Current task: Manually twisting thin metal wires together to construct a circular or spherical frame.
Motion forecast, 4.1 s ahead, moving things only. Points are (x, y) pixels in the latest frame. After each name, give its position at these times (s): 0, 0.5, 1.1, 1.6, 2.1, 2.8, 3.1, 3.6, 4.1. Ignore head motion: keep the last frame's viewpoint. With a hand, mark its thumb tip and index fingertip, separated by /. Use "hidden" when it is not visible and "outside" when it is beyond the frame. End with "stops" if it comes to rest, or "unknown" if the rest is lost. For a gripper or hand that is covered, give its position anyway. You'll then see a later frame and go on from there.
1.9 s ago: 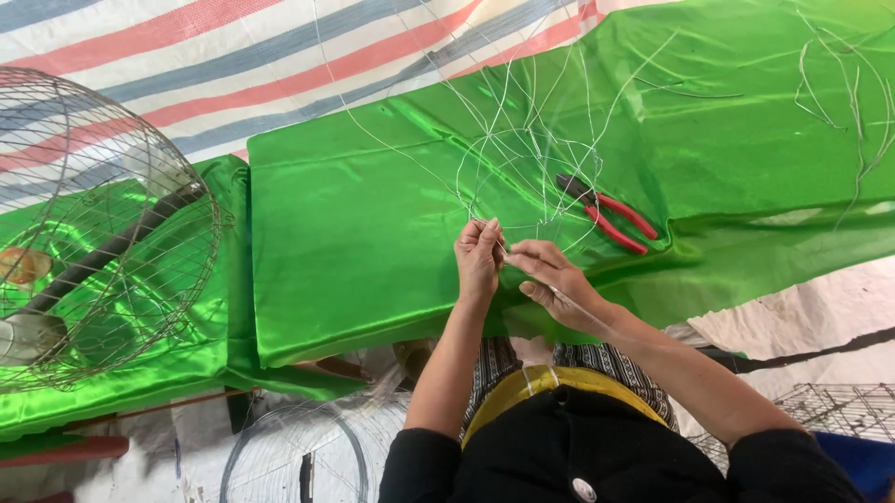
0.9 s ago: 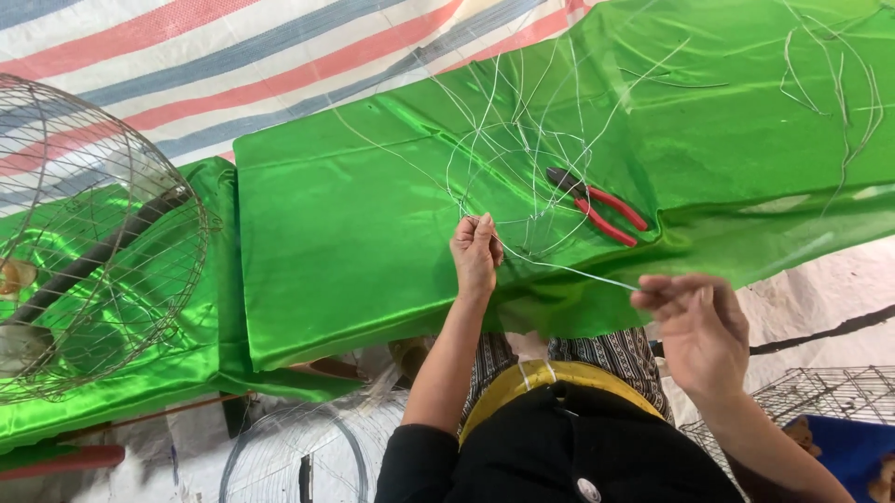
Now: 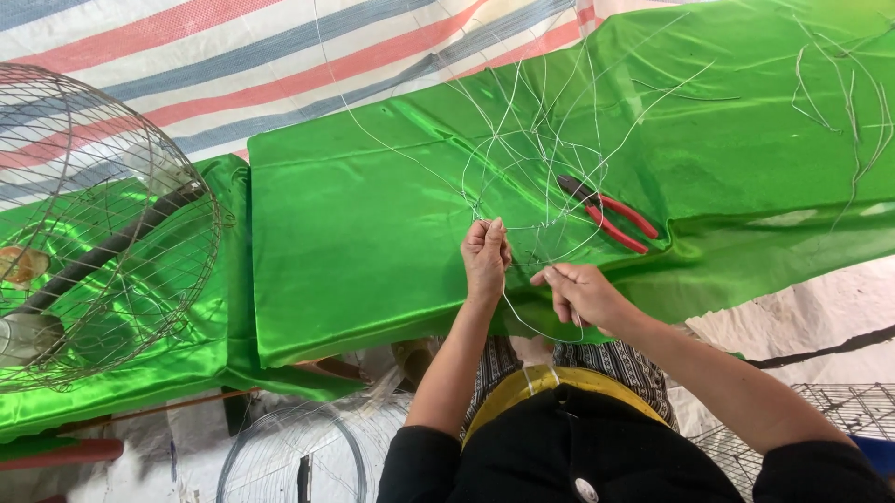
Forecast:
thin silver wire frame with loose strands: (529, 182) (536, 183) (538, 183) (539, 182) (540, 185) stops
right hand: (551, 272)/(535, 282) (541, 252)/(531, 272) (566, 217)/(542, 262) (603, 283)/(585, 298) (572, 271)/(556, 282) (541, 268)/(547, 285) (540, 257)/(542, 270) (547, 274)/(535, 264) (524, 266)/(510, 250)

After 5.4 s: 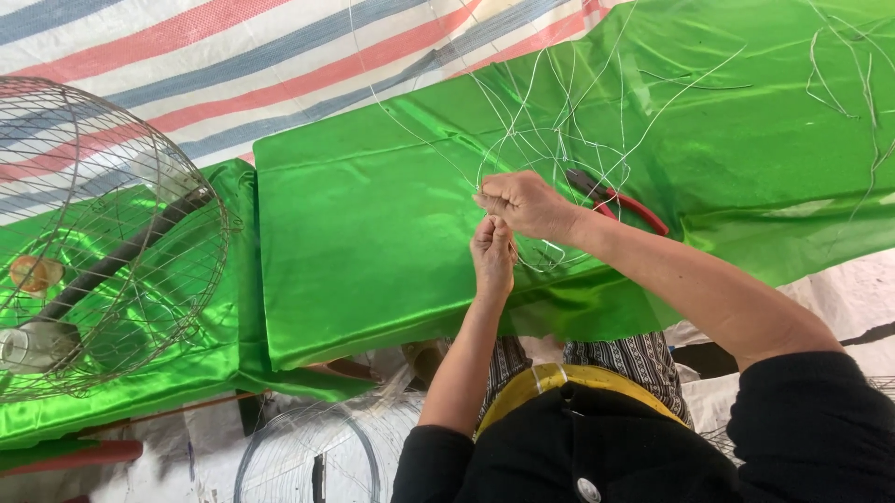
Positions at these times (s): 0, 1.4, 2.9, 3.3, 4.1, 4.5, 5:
thin silver wire frame with loose strands: (545, 179) (556, 182) stops
right hand: (479, 196)/(502, 213) (464, 87)/(465, 112) unknown

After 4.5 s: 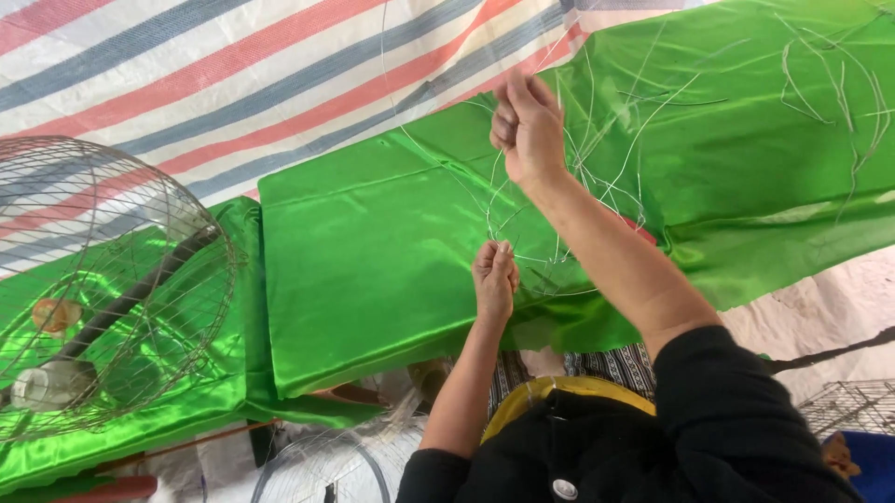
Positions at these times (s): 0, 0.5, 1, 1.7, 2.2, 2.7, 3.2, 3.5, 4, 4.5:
thin silver wire frame with loose strands: (551, 207) (553, 208) (553, 208) (548, 214) (547, 211) (544, 207) (541, 209) (542, 206) (536, 206) (533, 208)
left hand: (504, 245)/(507, 266) (511, 245)/(509, 262) (510, 244)/(510, 263) (500, 244)/(508, 251) (489, 250)/(486, 248) (506, 239)/(508, 236) (507, 238)/(504, 241) (506, 234)/(507, 224) (498, 234)/(500, 224) (484, 234)/(487, 225)
right hand: (512, 78)/(500, 98) (473, 87)/(498, 114) (499, 67)/(500, 102) (572, 229)/(545, 185) (564, 272)/(562, 229) (558, 256)/(554, 251) (566, 244)/(554, 226) (544, 235)/(539, 212) (549, 217)/(533, 203) (581, 211)/(570, 205)

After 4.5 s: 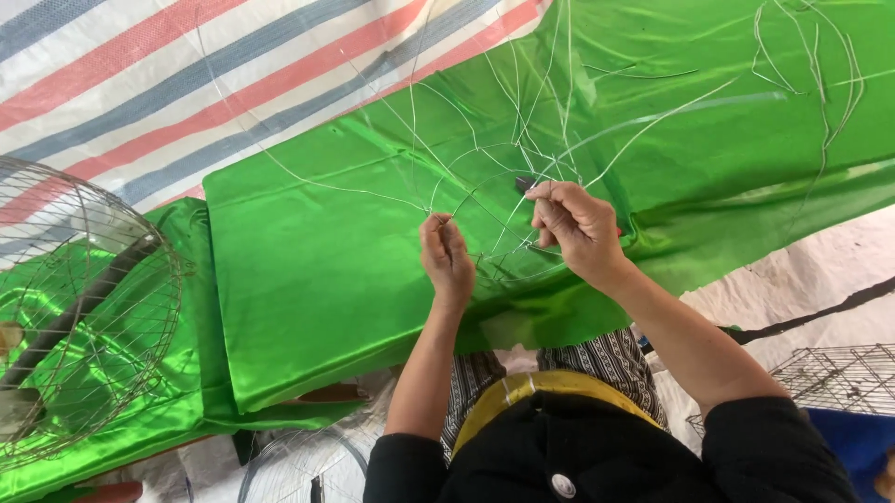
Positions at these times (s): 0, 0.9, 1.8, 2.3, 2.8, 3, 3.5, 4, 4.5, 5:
thin silver wire frame with loose strands: (495, 200) (497, 201) (505, 205) (506, 207) (502, 205) (497, 204) (502, 204) (509, 203) stops
left hand: (448, 227)/(450, 217) (447, 226)/(446, 219) (505, 213)/(498, 199) (459, 168)/(433, 147) (454, 168)/(434, 109) (430, 159)/(387, 107) (483, 172)/(487, 138) (504, 167)/(506, 145) (450, 157)/(455, 136) (480, 138)/(476, 106)
right hand: (543, 205)/(531, 198) (531, 212)/(531, 223) (519, 224)/(527, 236) (509, 226)/(516, 228) (489, 208)/(480, 194) (491, 212)/(481, 196) (492, 213)/(484, 197) (497, 214)/(486, 203) (506, 207)/(499, 203) (494, 220)/(483, 212)

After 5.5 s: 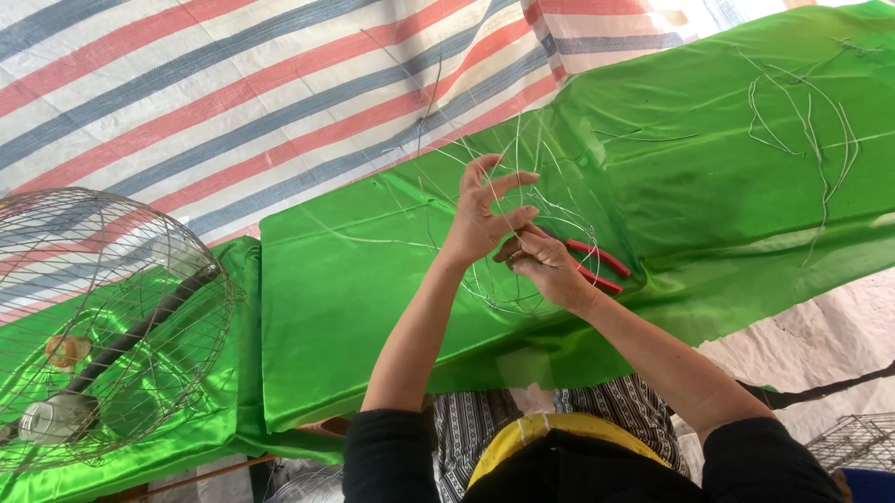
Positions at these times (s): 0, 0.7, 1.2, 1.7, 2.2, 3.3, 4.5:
left hand: (536, 212)/(531, 173) (513, 222)/(503, 169) (500, 204)/(489, 159) (461, 202)/(471, 169) (431, 189)/(415, 149) (480, 210)/(472, 184) (534, 248)/(523, 236)
right hand: (507, 263)/(498, 256) (554, 207)/(515, 223) (513, 263)/(503, 256) (516, 254)/(506, 241) (521, 247)/(510, 222) (512, 248)/(506, 224) (525, 237)/(519, 217)

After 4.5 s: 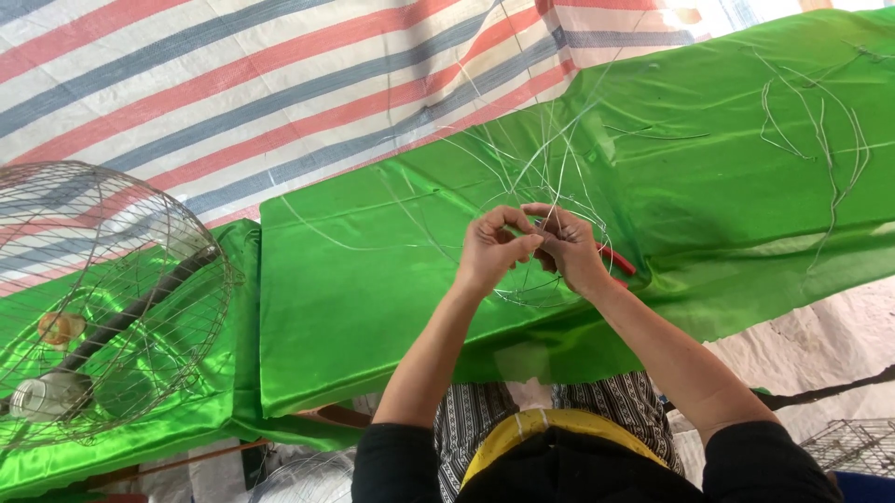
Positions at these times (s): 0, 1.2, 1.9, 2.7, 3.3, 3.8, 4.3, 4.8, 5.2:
thin silver wire frame with loose strands: (531, 238) (534, 226) (529, 231) (526, 237) (535, 237) (539, 230) (525, 228) (529, 228) (512, 236)
left hand: (542, 240)/(532, 228) (484, 224)/(484, 223) (539, 241)/(508, 208) (497, 240)/(504, 240) (501, 234)/(507, 241) (491, 229)/(501, 238) (491, 231)/(499, 237) (482, 224)/(491, 227) (463, 222)/(475, 222)
right hand: (532, 229)/(527, 209) (574, 202)/(535, 210) (581, 208)/(539, 228) (538, 183)/(515, 227) (536, 255)/(521, 239) (555, 250)/(535, 234) (546, 233)/(545, 227) (533, 230)/(531, 225) (528, 216)/(525, 218)

